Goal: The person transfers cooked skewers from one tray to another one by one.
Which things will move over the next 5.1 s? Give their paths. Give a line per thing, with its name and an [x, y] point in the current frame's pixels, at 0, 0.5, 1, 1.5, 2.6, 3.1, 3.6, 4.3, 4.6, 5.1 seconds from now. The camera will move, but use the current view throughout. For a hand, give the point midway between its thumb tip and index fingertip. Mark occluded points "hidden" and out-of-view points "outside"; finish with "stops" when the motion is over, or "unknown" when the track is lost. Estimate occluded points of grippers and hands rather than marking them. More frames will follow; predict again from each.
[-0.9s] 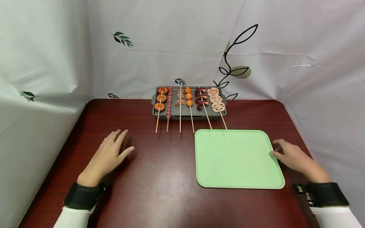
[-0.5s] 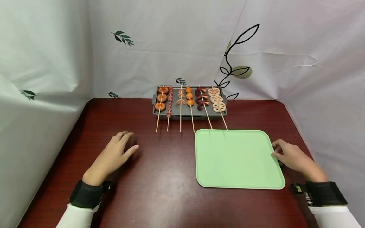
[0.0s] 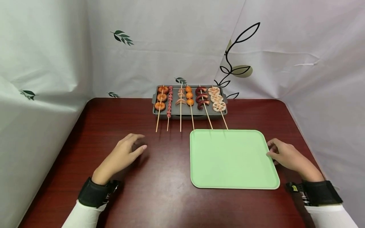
light green rectangular tray: [232, 158] [226, 158] [220, 158] [216, 159] [209, 159] [201, 157] [194, 155] [190, 152] stops
left hand: [145, 142] [159, 145] [175, 142] [181, 143] [170, 148] [163, 145] [157, 142] [154, 139] stops
right hand: [270, 152] [264, 151] [256, 150] [253, 150] [246, 150] [239, 149] [232, 147] [228, 145] [230, 140] [231, 128]

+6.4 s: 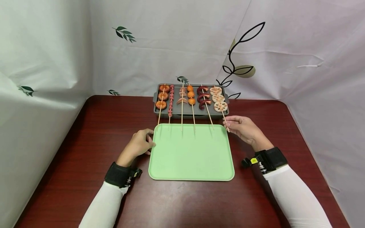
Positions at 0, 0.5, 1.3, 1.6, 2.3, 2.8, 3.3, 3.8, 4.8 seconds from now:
lotus root slice skewer: [218, 99] [218, 99] [225, 101] [224, 106] [225, 119] [224, 132] [223, 141] [222, 144] [221, 145]
right hand: [227, 121] [226, 122] [228, 132] [227, 139] [229, 154] [230, 168] [229, 178] stops

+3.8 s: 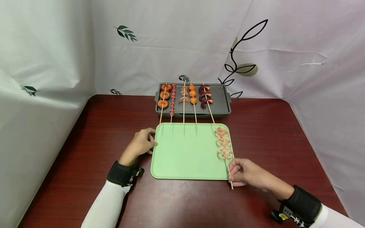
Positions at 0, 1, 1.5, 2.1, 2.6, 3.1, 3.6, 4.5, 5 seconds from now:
right hand: [230, 178] [230, 175] [233, 162] [232, 142] [230, 129] [225, 120] [222, 117] [214, 120] [213, 120]

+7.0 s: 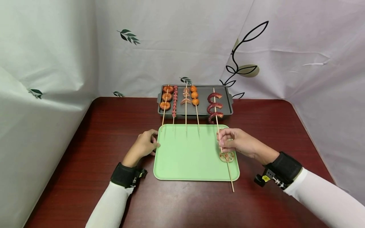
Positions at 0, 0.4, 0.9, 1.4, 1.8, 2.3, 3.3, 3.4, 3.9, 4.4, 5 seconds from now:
dark red octopus tentacle skewer: [215, 106] [216, 113] [217, 121] [215, 132] [214, 136] [211, 139] [211, 141] stops
right hand: [221, 144] [222, 154] [225, 164] [223, 175] [223, 180] [220, 179] [219, 179] [219, 179] [220, 175] [223, 157] [224, 133]

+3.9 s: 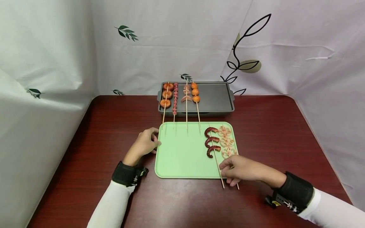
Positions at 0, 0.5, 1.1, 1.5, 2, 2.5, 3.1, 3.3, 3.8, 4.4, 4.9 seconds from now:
right hand: [222, 173] [224, 155] [225, 131] [222, 121] [218, 116] [211, 115] [202, 118] [201, 119] [199, 121] stops

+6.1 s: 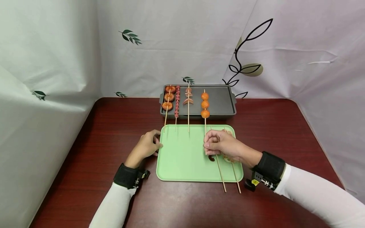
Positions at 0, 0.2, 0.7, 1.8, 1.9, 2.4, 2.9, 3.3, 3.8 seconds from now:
orange meatball skewer: [205, 104] [204, 109] [202, 120] [203, 137] [202, 137] [203, 138] [203, 139] [200, 140] [200, 140]
right hand: [206, 146] [207, 151] [206, 165] [209, 180] [209, 180] [208, 180] [209, 180] [210, 176] [213, 158]

